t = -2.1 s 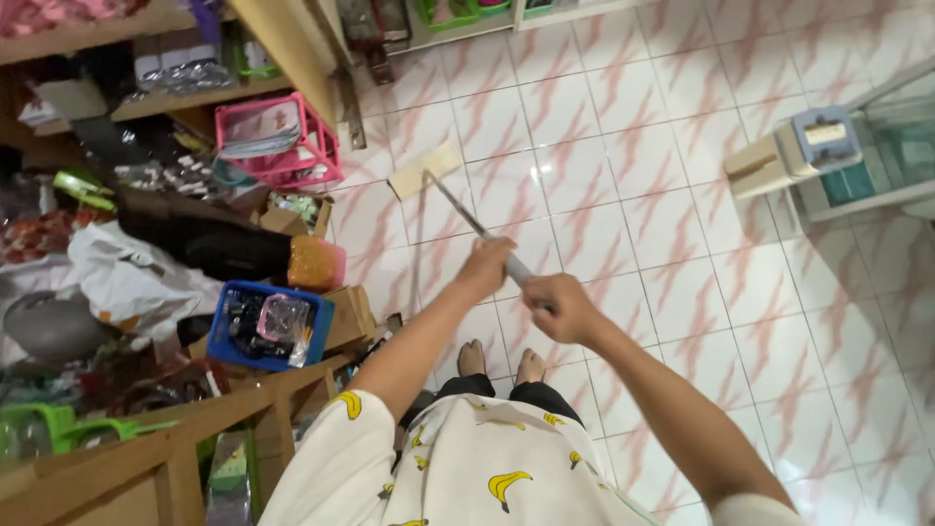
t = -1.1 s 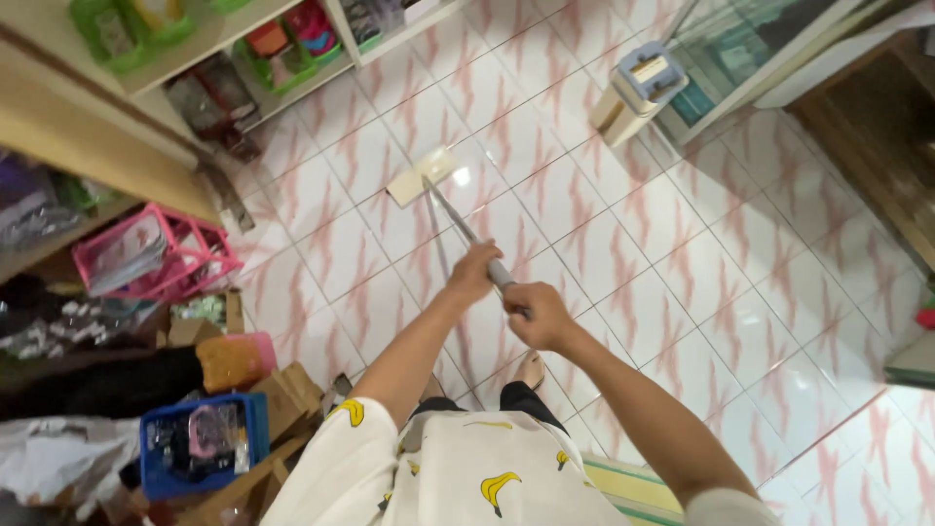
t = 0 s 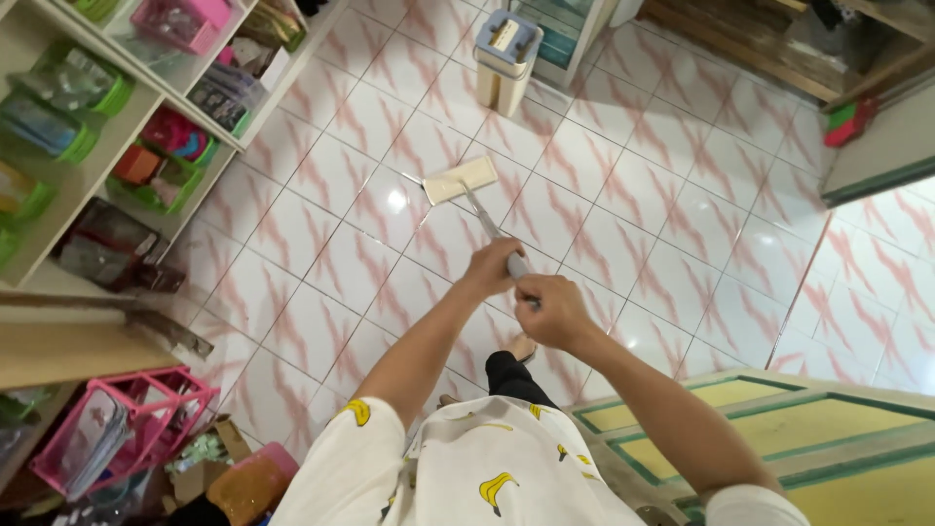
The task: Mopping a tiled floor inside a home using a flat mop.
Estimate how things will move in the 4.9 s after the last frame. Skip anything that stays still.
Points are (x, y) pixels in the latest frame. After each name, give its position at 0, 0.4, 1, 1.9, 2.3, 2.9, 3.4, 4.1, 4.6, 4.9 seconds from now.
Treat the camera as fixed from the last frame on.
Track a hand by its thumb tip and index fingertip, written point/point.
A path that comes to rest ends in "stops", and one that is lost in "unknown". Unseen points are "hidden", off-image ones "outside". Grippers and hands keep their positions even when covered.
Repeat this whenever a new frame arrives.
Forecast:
flat mop with grey handle and cream head: (488, 224) (568, 188) (621, 101) (698, 22) outside outside (821, 27) outside outside outside
left hand: (519, 271)/(519, 256) (577, 250)/(581, 236) (621, 168)/(628, 146) (682, 99)/(693, 83) (697, 49)/(709, 34) (748, 41)/(768, 15) (805, 101)/(818, 88) (824, 3)/outside (846, 24)/(866, 9) (902, 75)/(915, 65)
right hand: (523, 303)/(525, 301) (577, 269)/(573, 270) (624, 155)/(624, 166) (692, 75)/(691, 83) (713, 10)/(707, 20) (774, 5)/(767, 16) (841, 65)/(838, 77) outside outside outside

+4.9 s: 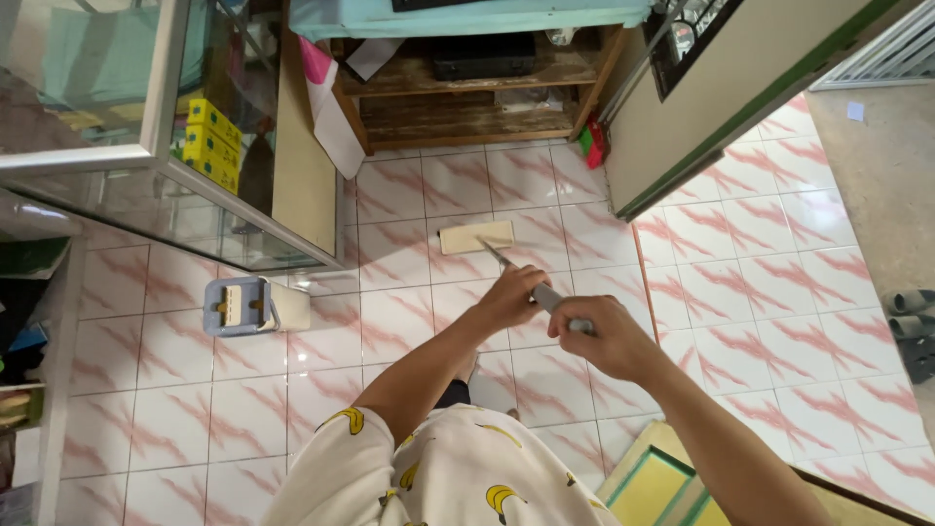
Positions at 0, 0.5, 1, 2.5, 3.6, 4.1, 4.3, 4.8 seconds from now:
flat mop with grey handle and cream head: (504, 260) (543, 290) (529, 170) (615, 156) (673, 240) (655, 224) (648, 255) (596, 251)
left hand: (545, 302)/(548, 291) (589, 337)/(587, 321) (558, 215)/(559, 210) (632, 201)/(632, 197) (696, 290)/(696, 281) (662, 267)/(662, 259) (669, 302)/(669, 293) (604, 291)/(608, 282)
right hand: (558, 333)/(566, 337) (620, 391)/(640, 398) (577, 215)/(586, 229) (666, 195)/(682, 215) (775, 281)/(801, 315) (709, 273)/(728, 302) (740, 312)/(771, 345) (643, 315)/(665, 338)

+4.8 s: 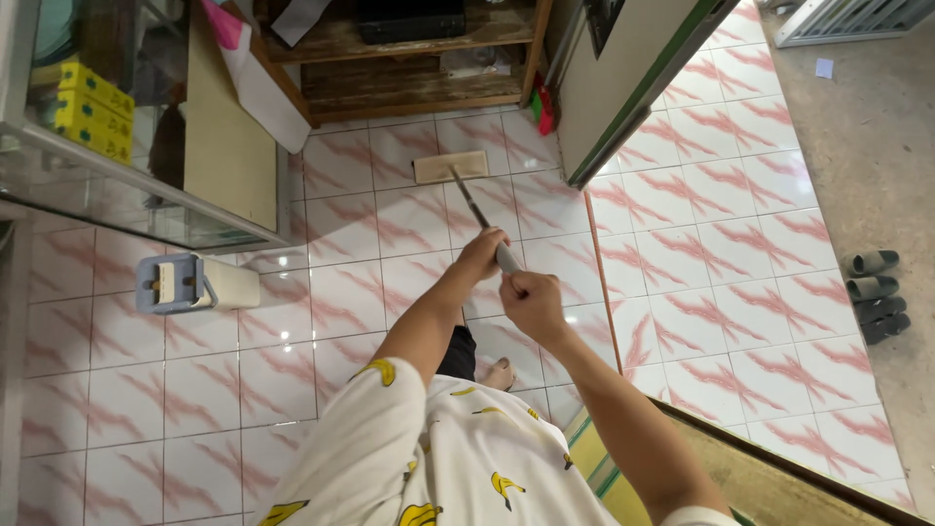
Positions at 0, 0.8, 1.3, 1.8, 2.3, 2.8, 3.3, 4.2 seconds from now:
flat mop with grey handle and cream head: (478, 213) (365, 275) (343, 338) (352, 372) (370, 439) (399, 375) (448, 249) (446, 387)
left hand: (503, 256)/(507, 247) (414, 314)/(416, 306) (401, 377)/(404, 361) (398, 401)/(402, 388) (426, 459)/(432, 441) (442, 406)/(439, 392) (472, 290)/(479, 282) (454, 422)/(465, 416)
right hand: (506, 276)/(526, 298) (381, 358)/(399, 379) (338, 446)/(368, 473) (324, 501)/outside outside (369, 504)/outside (443, 325)/(454, 351) (394, 511)/outside

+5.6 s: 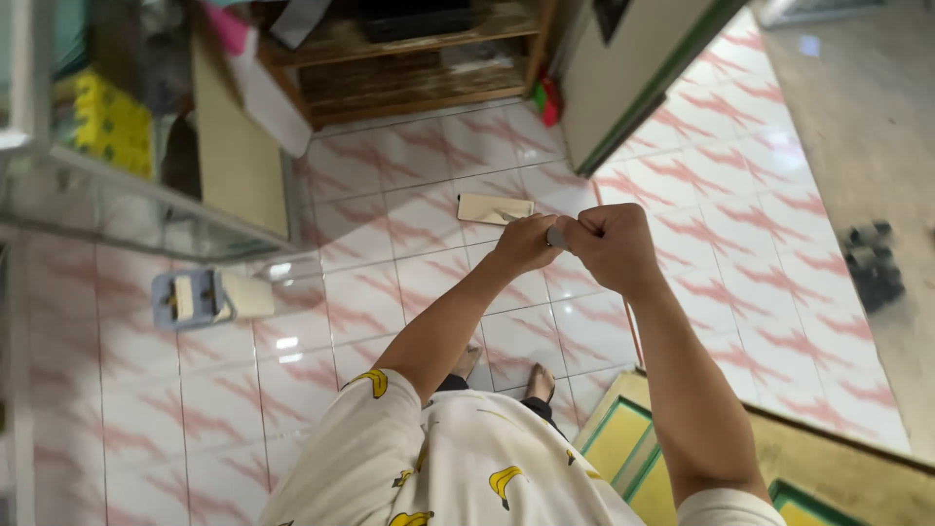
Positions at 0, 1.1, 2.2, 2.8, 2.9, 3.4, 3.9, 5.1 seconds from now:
flat mop with grey handle and cream head: (514, 221) (381, 360) (569, 372) (405, 457) (399, 465) (531, 437) (613, 464) outside
left hand: (566, 238)/(562, 237) (426, 325)/(417, 318) (572, 316)/(560, 314) (441, 391)/(416, 399) (439, 403)/(416, 409) (554, 345)/(538, 366) (609, 367)/(591, 387) (529, 477)/(512, 498)
right hand: (564, 222)/(602, 254) (476, 360)/(490, 331) (745, 321)/(736, 296) (467, 420)/(489, 398) (462, 434)/(483, 417) (599, 374)/(615, 339) (673, 400)/(684, 359) (573, 520)/(577, 485)

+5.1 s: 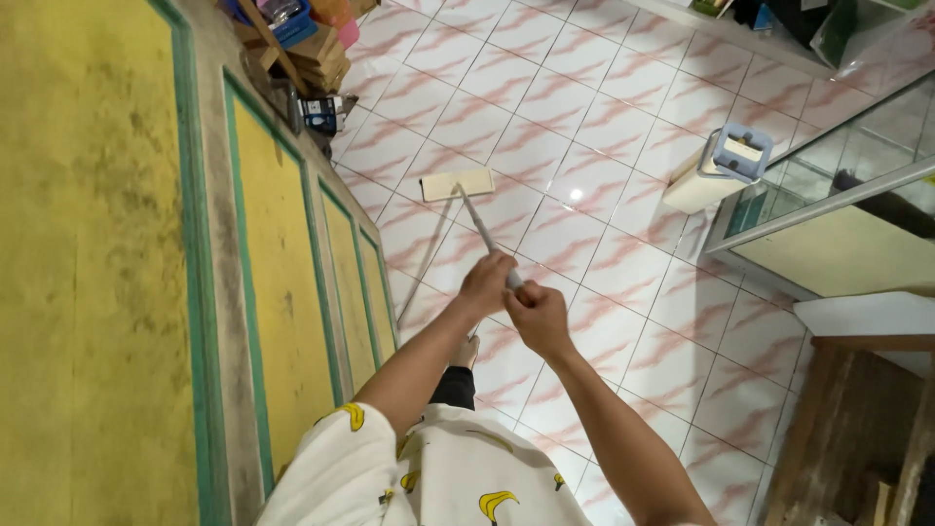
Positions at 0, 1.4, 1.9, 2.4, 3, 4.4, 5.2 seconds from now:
flat mop with grey handle and cream head: (482, 229) (391, 165) (405, 169) (469, 326) (453, 330) (468, 422) outside
left hand: (517, 287)/(513, 266) (420, 188)/(427, 182) (445, 229)/(440, 197) (513, 356)/(512, 348) (493, 379)/(486, 351) (490, 443)/(495, 427) outside
right hand: (509, 291)/(530, 313) (415, 206)/(428, 217) (438, 213)/(449, 228) (545, 405)/(577, 437) (497, 428)/(511, 452) outside outside

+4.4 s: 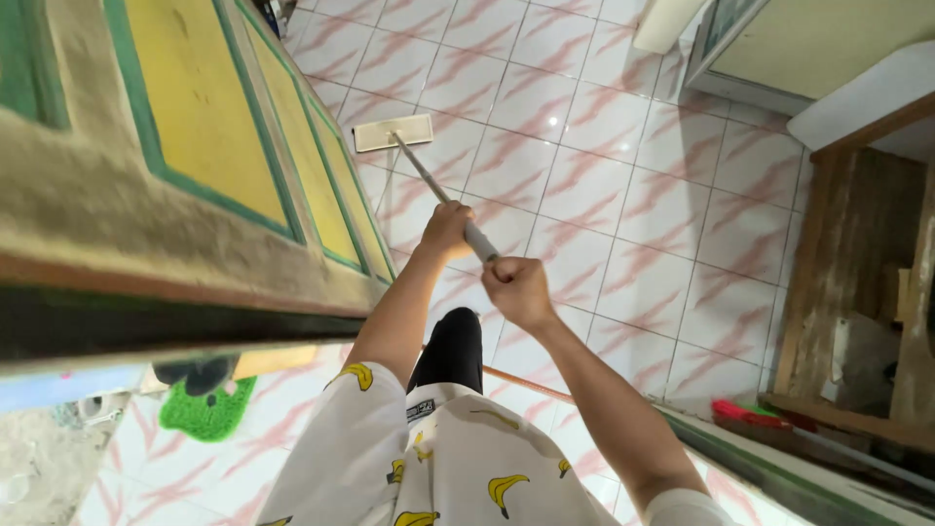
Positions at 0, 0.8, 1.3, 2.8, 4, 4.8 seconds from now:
flat mop with grey handle and cream head: (431, 181) (442, 301) (386, 205) (514, 319) (551, 216) outside
left hand: (469, 237)/(472, 219) (486, 334)/(484, 327) (442, 247)/(423, 215) (564, 337)/(559, 336) (570, 287)/(580, 244) outside
right hand: (486, 268)/(511, 290) (483, 428)/(520, 454) (413, 290)/(433, 305) (659, 469)/(648, 486) (573, 299)/(566, 302) outside

